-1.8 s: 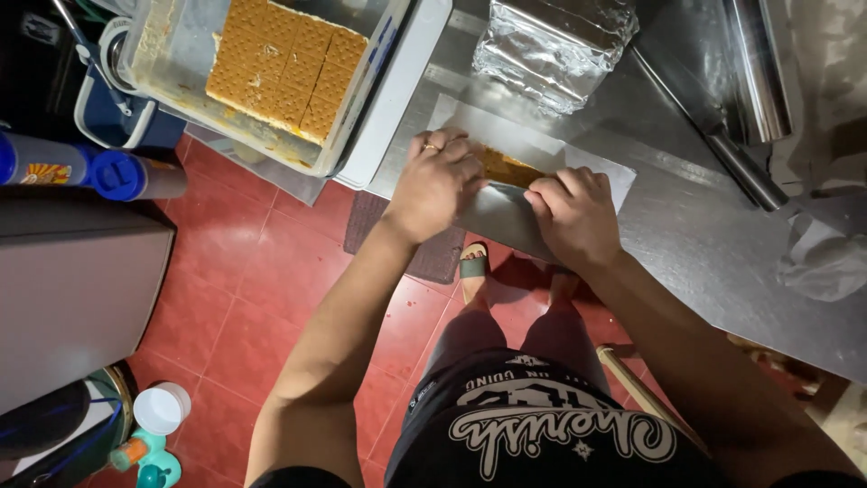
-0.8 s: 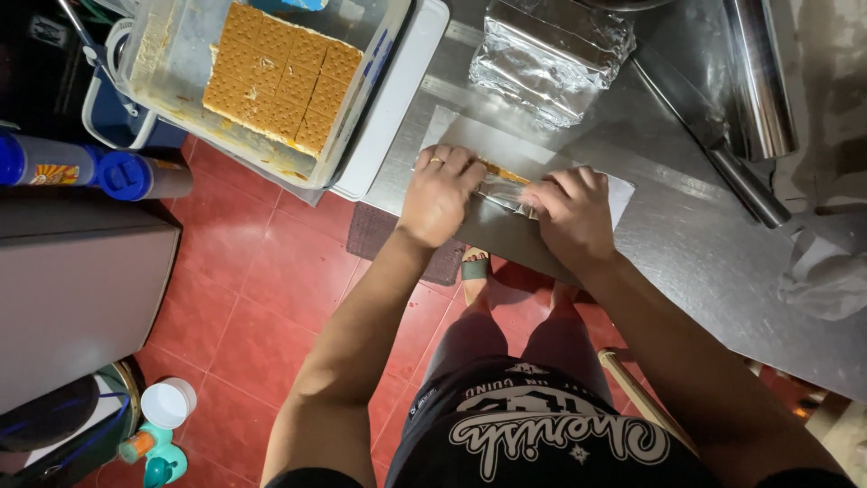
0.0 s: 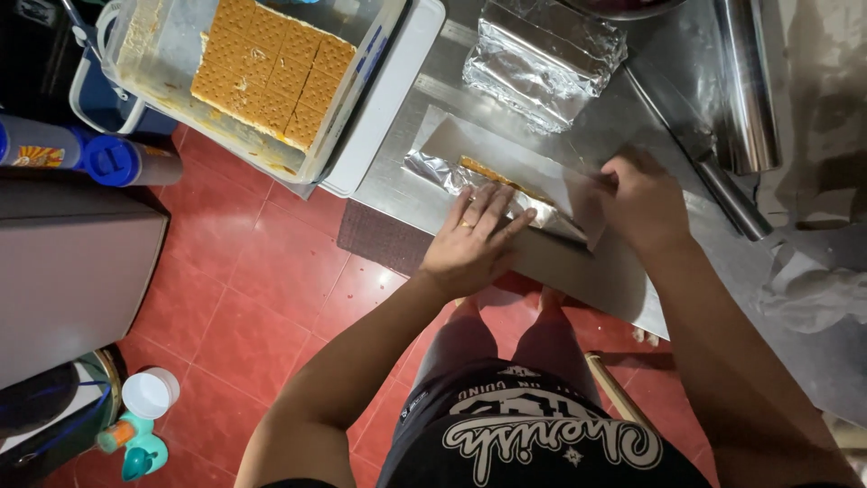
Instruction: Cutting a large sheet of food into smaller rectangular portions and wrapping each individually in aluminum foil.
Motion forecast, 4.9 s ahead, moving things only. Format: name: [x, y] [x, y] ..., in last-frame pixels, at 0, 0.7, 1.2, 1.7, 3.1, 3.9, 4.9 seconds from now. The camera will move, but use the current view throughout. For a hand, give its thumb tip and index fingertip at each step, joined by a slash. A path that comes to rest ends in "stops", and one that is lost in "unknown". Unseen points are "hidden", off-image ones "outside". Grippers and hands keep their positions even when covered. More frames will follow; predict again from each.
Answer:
left hand: [517, 247]/[537, 208] [542, 243]/[543, 212] [426, 109]/[443, 106] [417, 109]/[423, 108] [487, 185]/[494, 158] [488, 176]/[488, 171] [458, 178]/[449, 172]
right hand: [588, 183]/[608, 170] [600, 184]/[612, 180] [613, 194]/[619, 184] [602, 196]/[624, 203] [527, 192]/[537, 169] [531, 195]/[517, 180] [480, 215]/[485, 153]

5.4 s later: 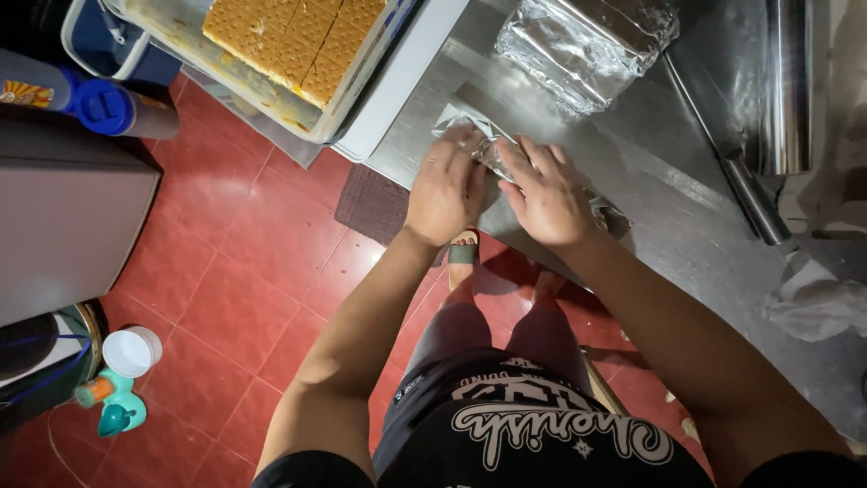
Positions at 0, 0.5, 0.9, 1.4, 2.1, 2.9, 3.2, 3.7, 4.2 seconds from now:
cracker bar in aluminum foil wrapper: [512, 165] [526, 161] [566, 186] [567, 171] [606, 197] [550, 233] [554, 204] [573, 104] [575, 79]
left hand: [479, 164]/[481, 131] [478, 168]/[500, 116] [521, 156]/[502, 110] [508, 152]/[507, 140] [540, 179]/[549, 178] [539, 202]/[530, 222] [515, 164]/[517, 179] [595, 85]/[546, 66] [562, 47]/[529, 17]
right hand: [503, 181]/[500, 142] [513, 178]/[510, 144] [523, 191]/[522, 159] [606, 189]/[637, 123] [629, 216]/[682, 143] [607, 202]/[595, 186] [614, 169]/[615, 176] [634, 56]/[620, 69] [612, 73]/[612, 67]

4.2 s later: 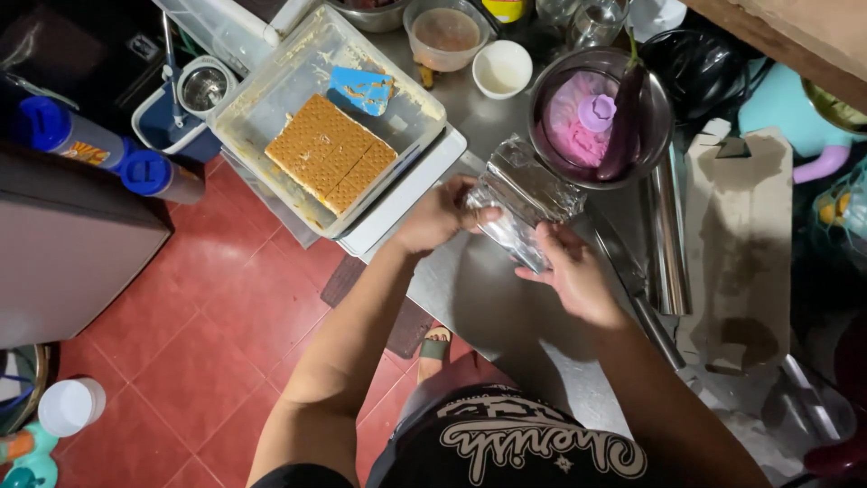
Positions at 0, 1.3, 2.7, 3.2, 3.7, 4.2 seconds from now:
cracker bar in aluminum foil wrapper: [512, 230] [502, 207] hidden hidden hidden hidden
aluminum foil roll: [669, 230] [669, 230] [518, 320] [514, 396] [483, 316] [468, 299]
flat aluminum foil sheet: hidden hidden hidden hidden [429, 312] [448, 320]
left hand: [501, 212]/[486, 187] [512, 178]/[445, 180] [503, 329]/[491, 327] [437, 440]/[437, 431] [465, 384]/[468, 359] [455, 351]/[463, 341]
right hand: [537, 231]/[540, 226] [602, 253]/[649, 214] [558, 393]/[540, 345] [475, 377]/[456, 338] [472, 330]/[453, 259] [459, 314]/[433, 258]

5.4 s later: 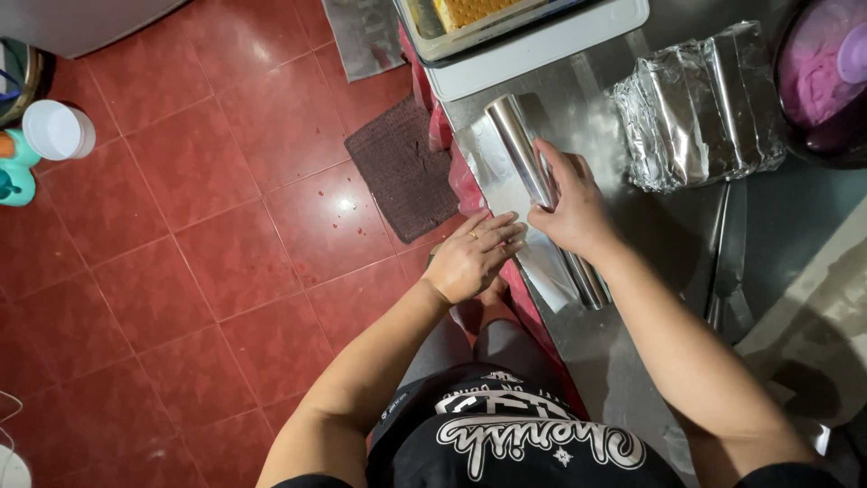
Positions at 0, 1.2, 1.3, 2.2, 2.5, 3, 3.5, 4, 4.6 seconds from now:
stack of foil-wrapped bars: [699, 108] [699, 108] [699, 108] [713, 114] [706, 121] [738, 223] [848, 252] [828, 247] [844, 234]
aluminum foil roll: [549, 201] [575, 178] [581, 172] [619, 181] stops
flat aluminum foil sheet: [512, 214] [530, 205] [537, 201] [648, 223] stops
left hand: [512, 255]/[523, 249] [526, 263]/[494, 177] [527, 272]/[492, 182] [750, 44]/[671, 5] [749, 76]/[697, 33] [802, 192]/[735, 141] outside/[832, 237] outside/[764, 205] outside/[808, 186]
right hand: [535, 212]/[541, 145] [564, 228]/[602, 165] [583, 223]/[618, 175] [806, 186]/[752, 176] [803, 159]/[734, 152] [818, 254]/[765, 244] outside outside outside/[862, 269]

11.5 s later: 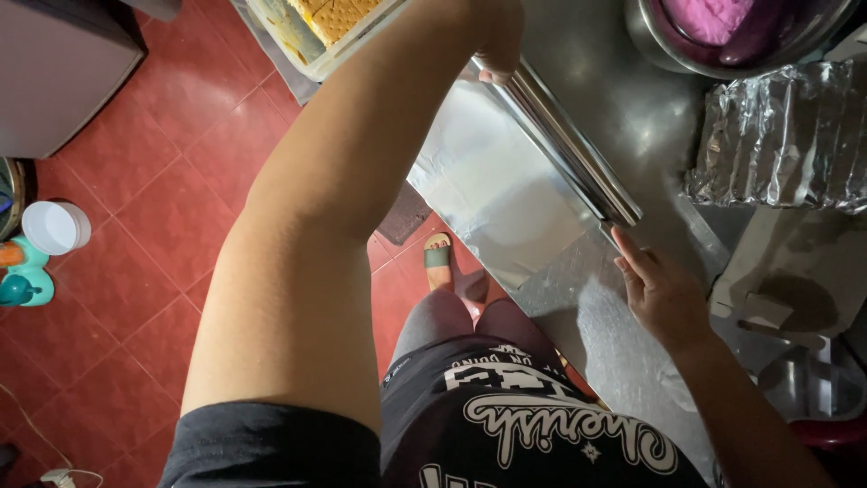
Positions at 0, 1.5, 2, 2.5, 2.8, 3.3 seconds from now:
aluminum foil roll: hidden hidden [526, 269] [537, 206] [484, 201] [471, 195]
steel kitchen knife: [576, 183] [652, 240] [644, 244] stops
right hand: [622, 265]/[620, 233] [665, 291]/[672, 260] [724, 290]/[734, 273] [544, 268]/[555, 228] [489, 247]/[500, 209] [479, 239]/[498, 192]

